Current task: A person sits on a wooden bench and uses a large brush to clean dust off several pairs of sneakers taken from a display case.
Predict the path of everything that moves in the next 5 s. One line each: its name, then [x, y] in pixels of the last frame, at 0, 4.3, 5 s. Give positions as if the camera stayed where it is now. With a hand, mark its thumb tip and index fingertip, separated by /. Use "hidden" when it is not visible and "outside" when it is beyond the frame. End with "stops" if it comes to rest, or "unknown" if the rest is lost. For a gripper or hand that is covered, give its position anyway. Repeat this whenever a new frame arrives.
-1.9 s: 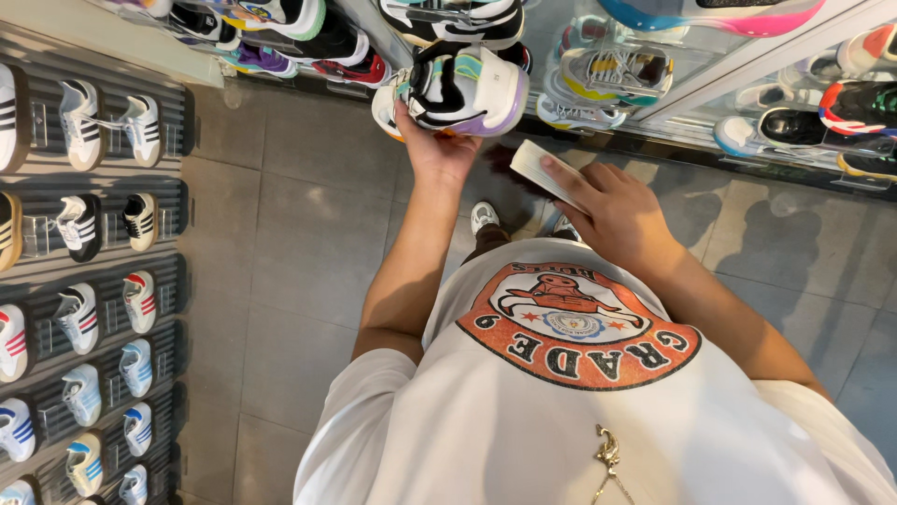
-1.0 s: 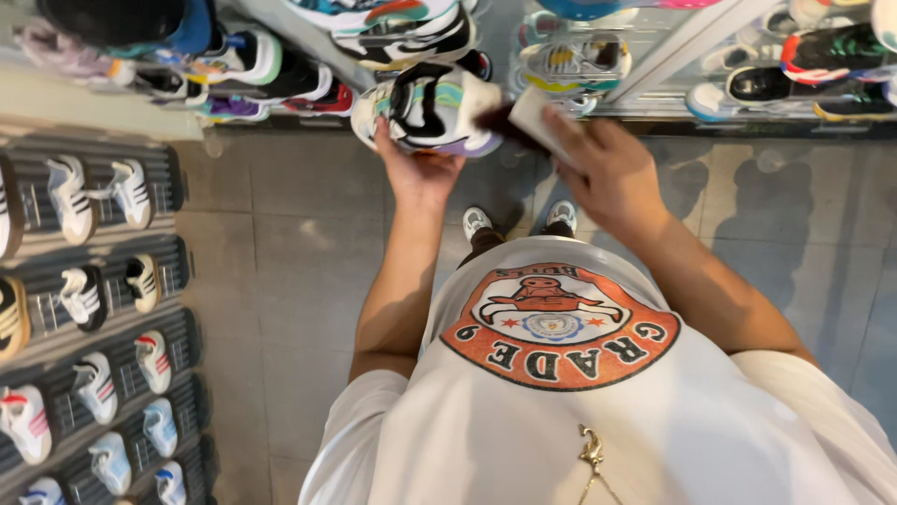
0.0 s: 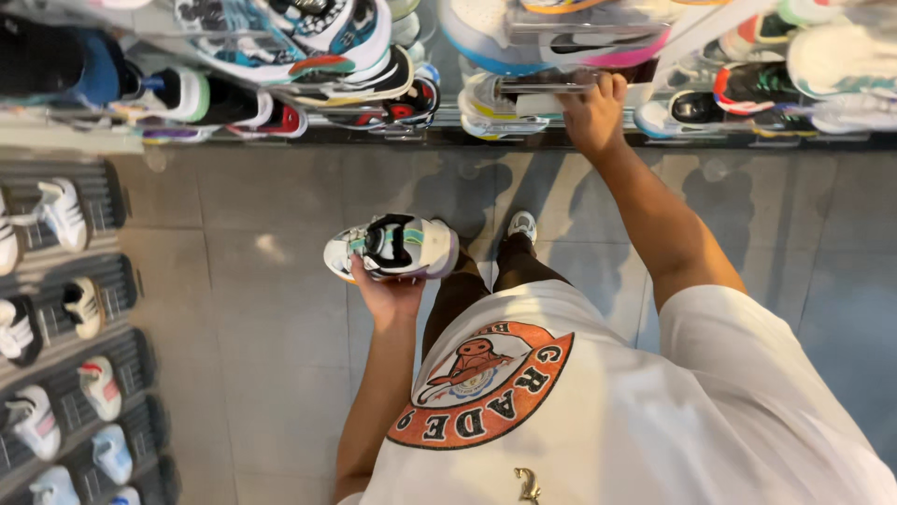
white sneaker with black, mint, purple and orange accents: [391, 250] [354, 263] [397, 269]
large brush with pale handle and dark bristles: [561, 95] [591, 85] [575, 83]
left hand: [358, 263]/[382, 248] [326, 266]/[345, 260] [370, 274]/[387, 267]
right hand: [574, 98]/[544, 87] [554, 80]/[556, 85] [559, 70]/[559, 84]

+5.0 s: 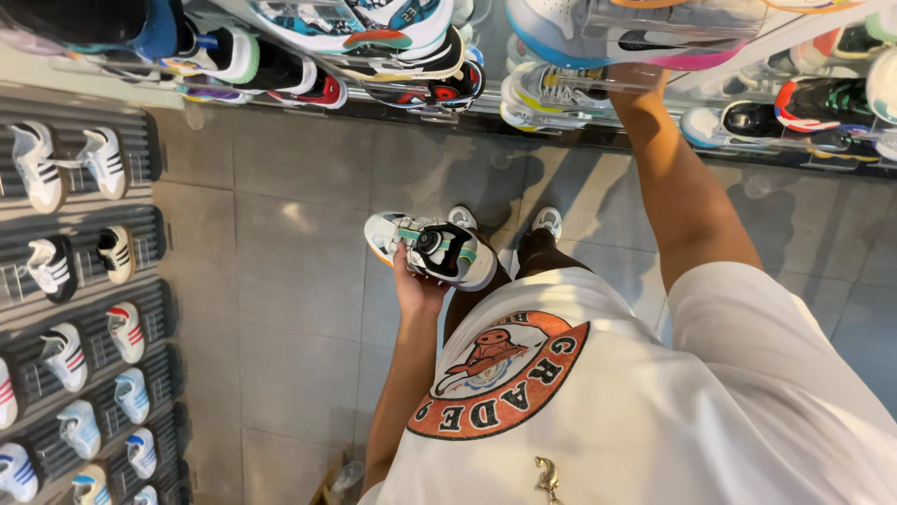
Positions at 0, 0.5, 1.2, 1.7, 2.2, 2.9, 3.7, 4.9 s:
white sneaker with black, mint, purple and orange accents: [429, 251] [420, 265] [417, 255] [483, 188] [583, 130] [583, 88] hidden hidden
large brush with pale handle and dark bristles: [638, 77] [620, 130] [610, 89] [602, 209] [661, 194] [692, 111] [682, 116] [671, 128]
left hand: [403, 253]/[419, 248] [393, 272]/[411, 266] [391, 256]/[408, 253] [464, 178]/[467, 196] [588, 125]/[525, 140] [604, 73]/[535, 92] [554, 63]/[515, 47] [540, 63]/[533, 65]
right hand: [622, 62]/[621, 77] [621, 148]/[590, 125] [595, 100]/[585, 85] [591, 206]/[598, 192] [666, 191]/[656, 172] [713, 91]/[700, 71] [703, 112]/[686, 82] [686, 121]/[667, 93]

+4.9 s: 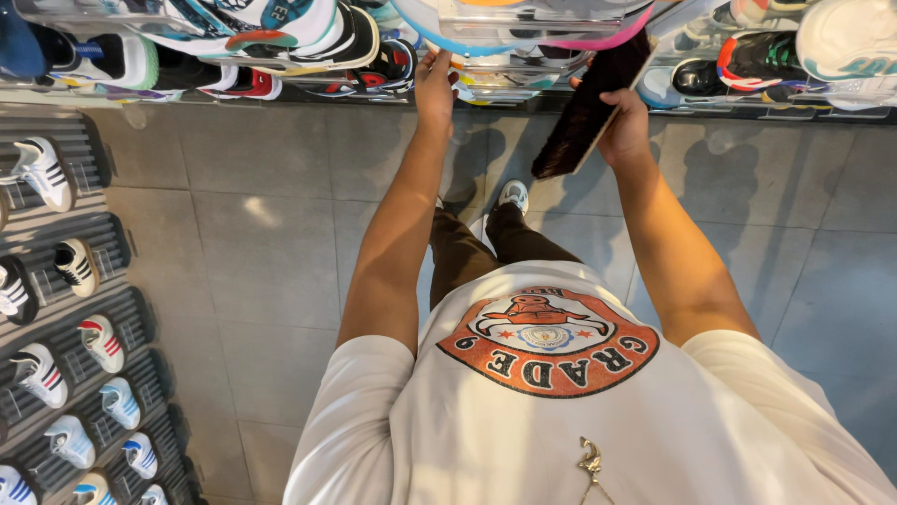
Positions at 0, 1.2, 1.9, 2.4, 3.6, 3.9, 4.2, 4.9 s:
large brush with pale handle and dark bristles: [591, 108] [516, 109] [461, 255] [414, 320] [350, 371] [450, 305] [425, 348] [459, 346]
white high-top sneaker with yellow and teal sole: hidden [438, 98] [378, 240] [262, 370] [221, 499] [217, 397] [305, 445] [353, 438]
left hand: [448, 46]/[445, 47] [380, 255]/[370, 253] [396, 254]/[381, 220] [362, 312]/[301, 251] [367, 409]/[268, 331] [236, 409]/[198, 332] [378, 394]/[280, 327] [435, 374]/[338, 291]
right hand: [604, 100]/[585, 69] [493, 113]/[519, 60] [444, 263]/[471, 224] [398, 331]/[421, 270] [350, 406]/[383, 371] [448, 330]/[476, 312] [429, 388]/[466, 350] [463, 391]/[494, 340]

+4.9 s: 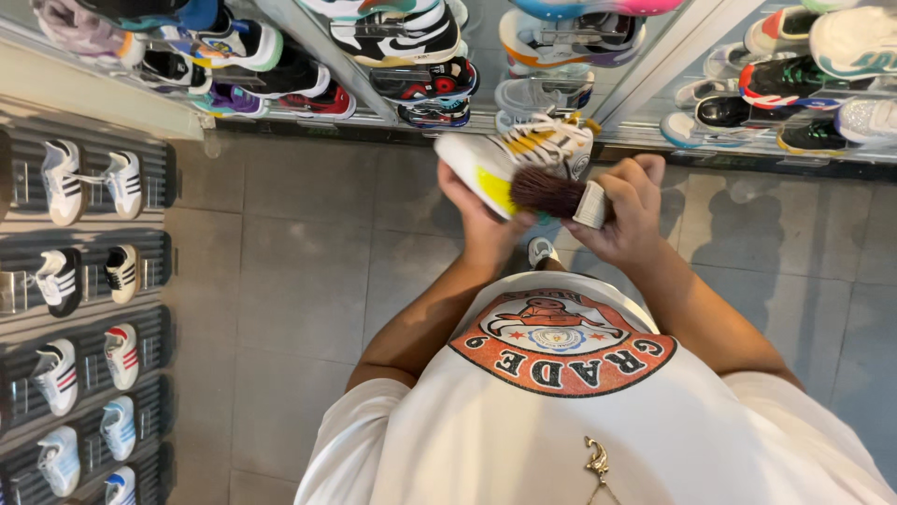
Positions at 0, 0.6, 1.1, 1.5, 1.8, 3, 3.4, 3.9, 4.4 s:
large brush with pale handle and dark bristles: [563, 196] [580, 193] [532, 192] [564, 182] [589, 157] [566, 176] [581, 162] [548, 203] [561, 205]
white high-top sneaker with yellow and teal sole: [512, 161] [427, 140] [472, 153] [441, 150] [456, 151] [462, 153] [465, 160] stops
left hand: [539, 224]/[448, 161] [405, 180]/[367, 141] [484, 205]/[406, 157] [436, 191]/[376, 162] [426, 177]/[395, 147] [445, 178]/[405, 153] [439, 176]/[413, 148] [429, 177]/[416, 149] [393, 166]/[427, 137]
right hand: [566, 240]/[597, 192] [579, 223]/[604, 196] [536, 221]/[562, 192] [563, 216]/[593, 186] [581, 194]/[615, 169] [571, 215]/[598, 186] [587, 200]/[615, 170] [557, 239]/[578, 205] [567, 230]/[589, 211]

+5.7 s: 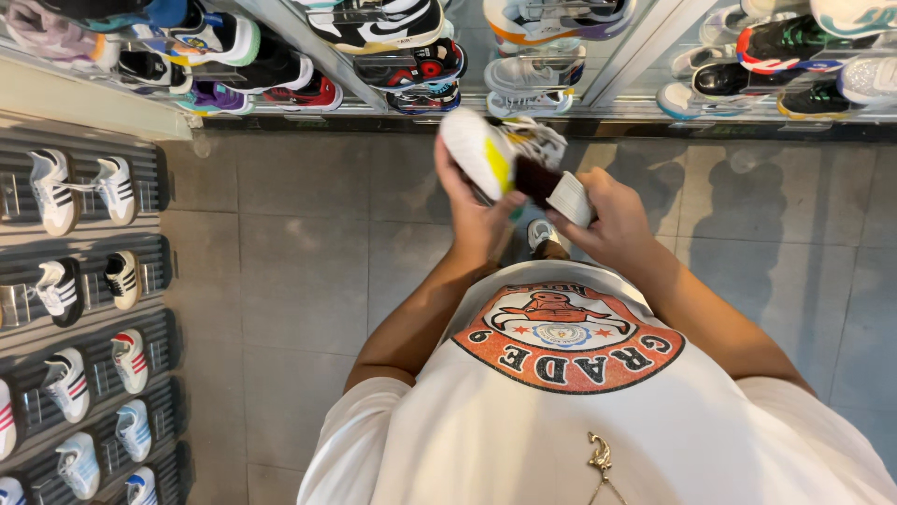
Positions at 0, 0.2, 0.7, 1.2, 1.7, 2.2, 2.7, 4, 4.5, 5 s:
large brush with pale handle and dark bristles: [555, 189] [579, 170] [564, 189] [550, 184] [545, 183] [556, 186] [579, 188] [620, 107] [544, 184] [619, 136]
white high-top sneaker with yellow and teal sole: [498, 154] [514, 165] [448, 144] [467, 153] [479, 154] [451, 143] [460, 152] [521, 160] [493, 149] [501, 157]
left hand: [534, 208]/[444, 141] [555, 236]/[475, 149] [452, 188]/[379, 132] [476, 201]/[402, 137] [461, 182]/[410, 140] [388, 156]/[416, 127] [377, 133]/[428, 113] [492, 159]/[521, 148] [470, 145]/[498, 144] [468, 148]/[498, 151]
right hand: [554, 221]/[576, 194] [567, 203]/[598, 170] [573, 224]/[588, 196] [561, 221]/[576, 193] [542, 229]/[569, 188] [554, 221]/[584, 195] [575, 224]/[599, 196] [610, 147]/[635, 95] [532, 215]/[568, 173] [599, 162]/[637, 134]

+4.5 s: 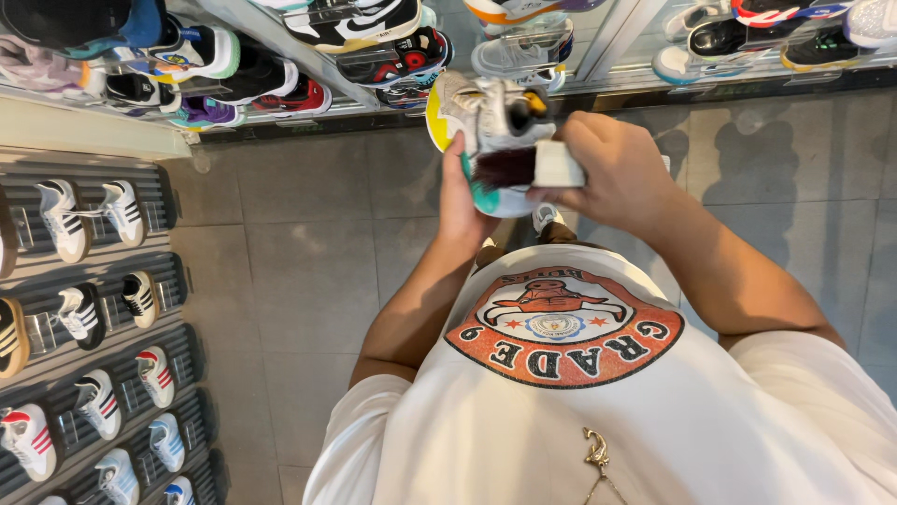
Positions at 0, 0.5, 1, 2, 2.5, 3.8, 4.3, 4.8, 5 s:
large brush with pale handle and dark bristles: [537, 166] [612, 107] [535, 172] [579, 137] [543, 143] [519, 168] [548, 152] [534, 147] [533, 140]
white high-top sneaker with yellow and teal sole: [484, 133] [492, 141] [480, 137] [461, 132] [469, 130] [447, 127] [475, 136] [467, 137] [455, 145]
left hand: [459, 132]/[489, 128] [457, 136]/[489, 135] [461, 139]/[482, 136] [415, 123]/[474, 113] [422, 139]/[476, 128] [400, 124]/[449, 107] [399, 151]/[461, 107] [391, 208]/[450, 153] [436, 241]/[462, 178]
right hand: [527, 198]/[560, 151] [593, 137]/[631, 103] [526, 197]/[565, 159] [569, 160]/[606, 133] [536, 166]/[568, 141] [510, 186]/[530, 151] [542, 174]/[557, 156] [540, 149]/[558, 131] [532, 165]/[554, 133]

